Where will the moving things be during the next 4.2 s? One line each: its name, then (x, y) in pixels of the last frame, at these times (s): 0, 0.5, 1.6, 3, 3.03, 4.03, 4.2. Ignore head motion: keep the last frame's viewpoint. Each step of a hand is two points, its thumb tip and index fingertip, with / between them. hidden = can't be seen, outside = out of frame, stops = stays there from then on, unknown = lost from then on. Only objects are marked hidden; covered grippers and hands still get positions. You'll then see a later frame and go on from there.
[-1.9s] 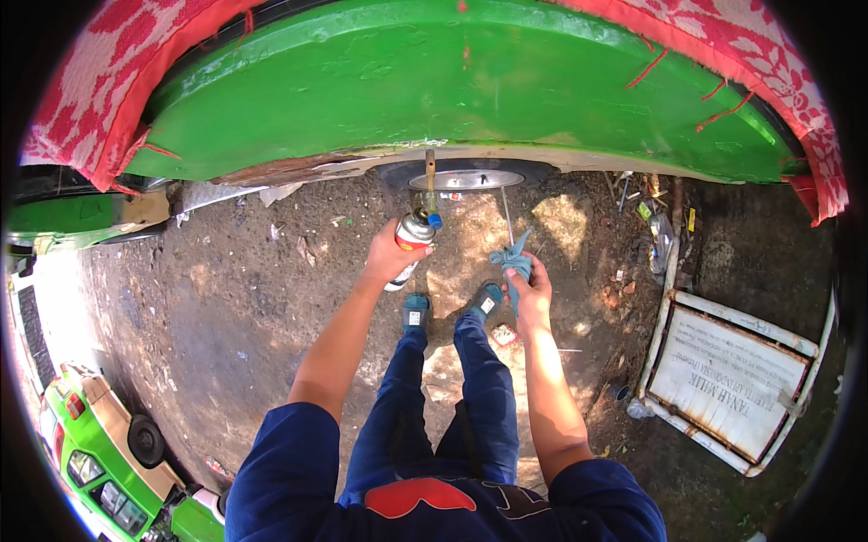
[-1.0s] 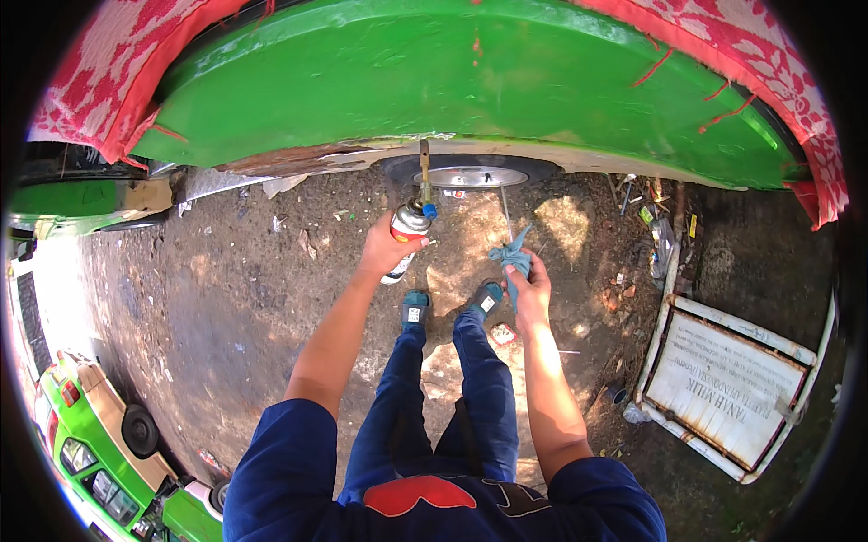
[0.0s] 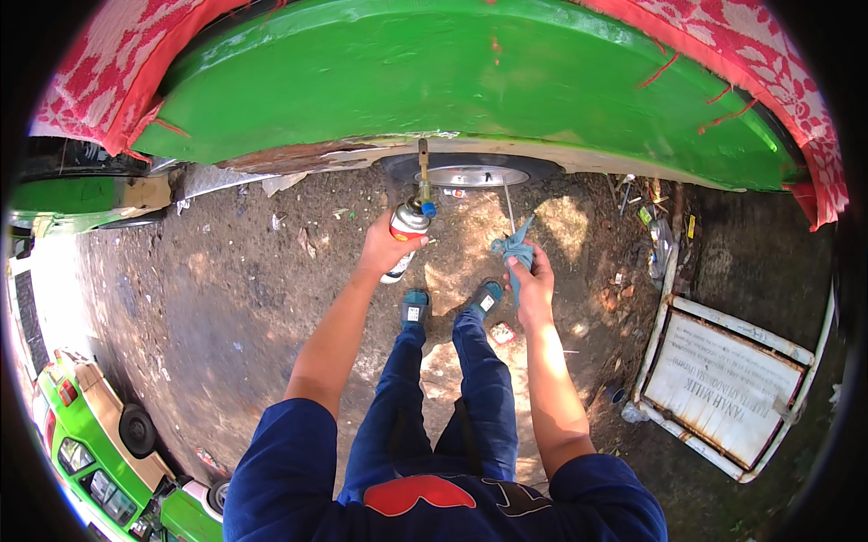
butane canister with torch head: (410, 222) (387, 248) (376, 246) (352, 255) (354, 255) (352, 244) (347, 248)
screwdriver with blue rag: (515, 247) (496, 187) (499, 174) (460, 184) (455, 182) (424, 177) (434, 179)
left hand: (426, 241)/(408, 216) (403, 266)/(385, 244) (391, 264)/(373, 239) (368, 272)/(351, 251) (369, 272)/(351, 250) (367, 262)/(351, 239) (363, 264)/(347, 242)
right hand: (510, 258)/(521, 241) (498, 203)/(503, 182) (506, 186)/(501, 167) (462, 194)/(457, 174) (460, 193)/(455, 174) (440, 191)/(434, 171) (440, 191)/(436, 171)

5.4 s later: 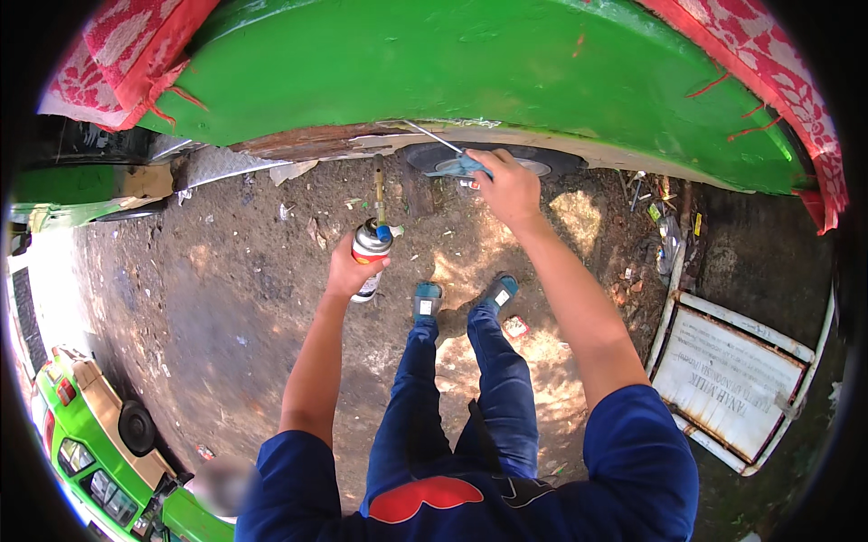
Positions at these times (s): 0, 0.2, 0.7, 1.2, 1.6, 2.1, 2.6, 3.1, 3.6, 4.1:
butane canister with torch head: (370, 244) (383, 238) (399, 231) (402, 233) (400, 235) (406, 231) (395, 221) (408, 232) (405, 231) (419, 232)
screwdriver with blue rag: (467, 160) (524, 172) (541, 169) (542, 161) (515, 142) (543, 153) (534, 154) (516, 156) (540, 160) (549, 169)
left hand: (389, 261)/(370, 238) (399, 257)/(381, 234) (417, 251)/(400, 225) (419, 252)/(402, 228) (418, 255)/(401, 232) (422, 252)/(404, 226) (412, 244)/(394, 217) (423, 251)/(406, 226) (420, 252)/(404, 223) (435, 254)/(419, 225)
right hand: (476, 172)/(471, 155) (530, 185)/(529, 167) (552, 184)/(548, 166) (558, 179)/(550, 159) (538, 157)/(523, 144) (558, 166)/(549, 147) (543, 165)/(533, 148) (536, 167)/(527, 149) (552, 173)/(544, 154) (558, 181)/(557, 162)

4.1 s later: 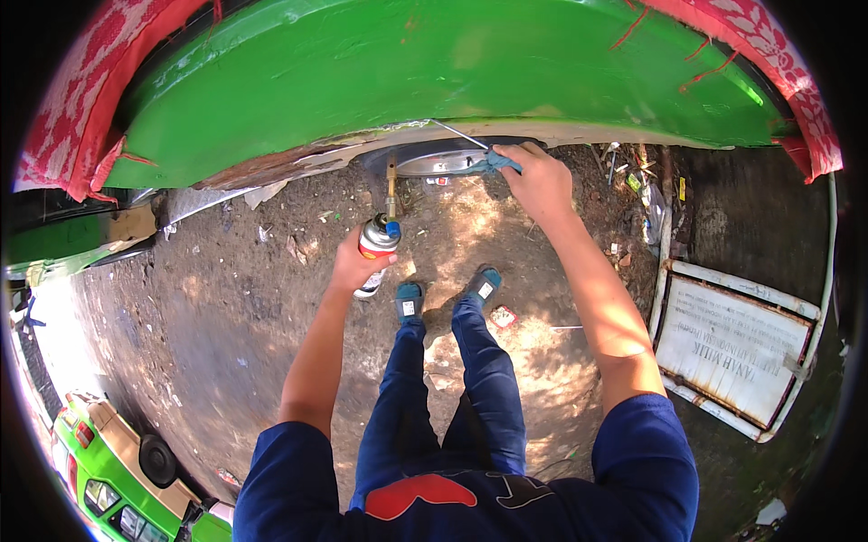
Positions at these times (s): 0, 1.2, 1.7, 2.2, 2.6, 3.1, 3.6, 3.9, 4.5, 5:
butane canister with torch head: (378, 238) (399, 216) (395, 214) (388, 220) (373, 232) (374, 234) (395, 222) (405, 217) (416, 214) (412, 215)
screwdriver with blue rag: (494, 157) (498, 151) (498, 151) (498, 151) (476, 146) (483, 149) (500, 147) (539, 173) (544, 216) (538, 224)
left hand: (396, 258)/(379, 231) (413, 236)/(395, 207) (410, 235)/(392, 207) (404, 239)/(385, 214) (391, 251)/(373, 225) (389, 253)/(371, 229) (408, 242)/(391, 219) (419, 237)/(401, 214) (431, 235)/(410, 209) (427, 237)/(408, 210)
right hand: (506, 168)/(501, 149) (513, 162)/(502, 145) (515, 160)/(503, 143) (514, 160)/(503, 143) (496, 155)/(483, 137) (502, 160)/(489, 141) (515, 158)/(502, 140) (547, 184)/(545, 164) (549, 230)/(555, 210) (543, 238)/(549, 216)

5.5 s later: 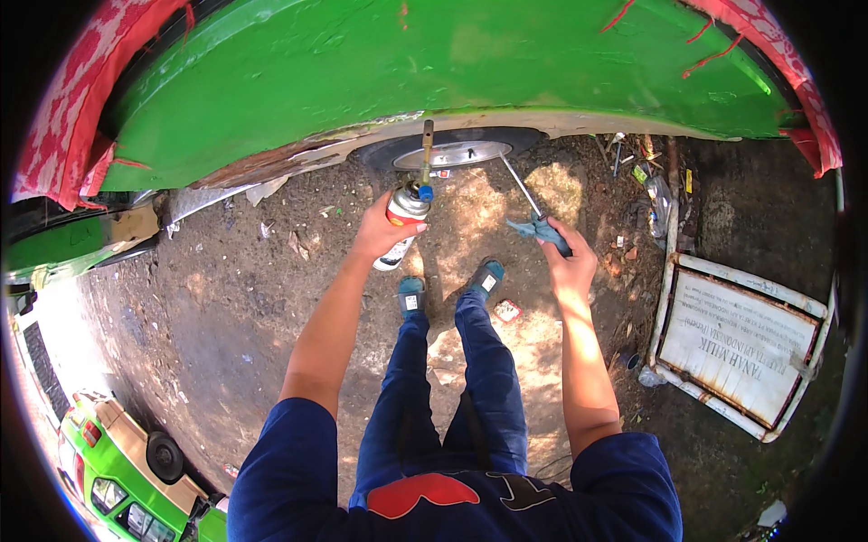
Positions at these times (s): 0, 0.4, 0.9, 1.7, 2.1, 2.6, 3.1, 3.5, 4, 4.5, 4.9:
butane canister with torch head: (408, 206) (395, 212) (403, 207) (396, 209) (393, 209) (383, 211) (375, 213) (368, 216) (357, 220) stops
screwdriver with blue rag: (541, 226) (536, 232) (539, 237) (538, 239) (540, 239) (539, 237) (539, 239) (539, 238) (526, 235) stops
left hand: (423, 229)/(407, 200) (411, 234)/(393, 205) (417, 229)/(400, 205) (411, 229)/(395, 203) (408, 230)/(393, 204) (398, 231)/(384, 206) (391, 233)/(376, 209) (386, 234)/(369, 214) (375, 235)/(358, 217) stops
right hand: (545, 241)/(552, 220) (540, 246)/(545, 225) (542, 252)/(551, 231) (541, 252)/(548, 231) (543, 253)/(550, 231) (540, 251)/(549, 230) (538, 252)/(548, 230) (538, 250)/(548, 229) (527, 248)/(536, 227) stops

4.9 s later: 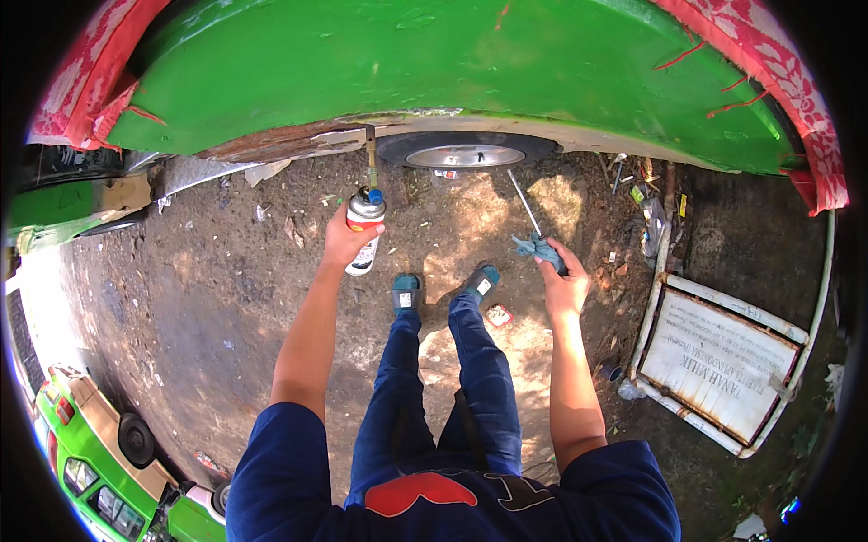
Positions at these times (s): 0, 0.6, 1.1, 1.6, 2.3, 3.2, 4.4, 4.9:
butane canister with torch head: (365, 210) (384, 208) (401, 208) (428, 202) (428, 203) (444, 206) (466, 210) (483, 203)
screwdriver with blue rag: (541, 247) (548, 250) (552, 249) (574, 254) (581, 251) (583, 246) (583, 256) (591, 250)
left hand: (383, 227)/(365, 208) (401, 227)/(384, 205) (417, 229)/(400, 205) (441, 224)/(428, 195) (442, 225)/(426, 201) (459, 227)/(443, 203) (478, 231)/(465, 206) (498, 224)/(484, 197)
right hand: (540, 259)/(549, 241) (547, 263)/(557, 244) (554, 263)/(561, 244) (573, 265)/(582, 248) (581, 263)/(589, 247) (582, 257)/(591, 241) (582, 267)/(591, 251) (591, 260)/(599, 244)

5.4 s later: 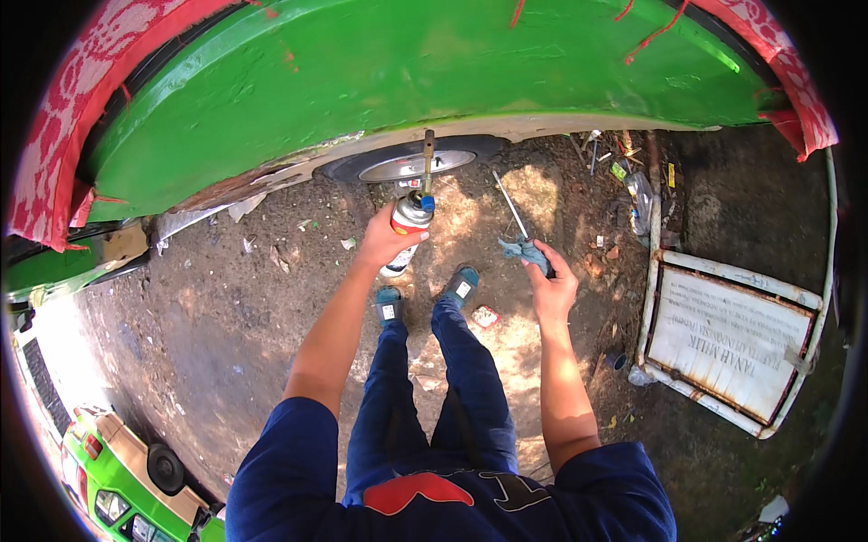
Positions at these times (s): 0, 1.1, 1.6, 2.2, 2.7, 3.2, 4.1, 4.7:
butane canister with torch head: (412, 215) (422, 210) (416, 213) (402, 218) (387, 221) (361, 226) (365, 225) (368, 223)
screwdriver with blue rag: (528, 251) (536, 259) (532, 262) (523, 265) (516, 267) (499, 258) (488, 258) (504, 263)
left hand: (426, 235)/(410, 211) (437, 232)/(424, 205) (431, 233)/(419, 206) (416, 239)/(403, 213) (401, 241)/(388, 217) (377, 245)/(362, 223) unknown
right hand: (527, 262)/(536, 243) (537, 271)/(547, 252) (533, 274)/(543, 256) (525, 278)/(533, 259) (516, 281)/(526, 262) (498, 272)/(508, 251) (487, 270)/(497, 249) (507, 277)/(513, 256)

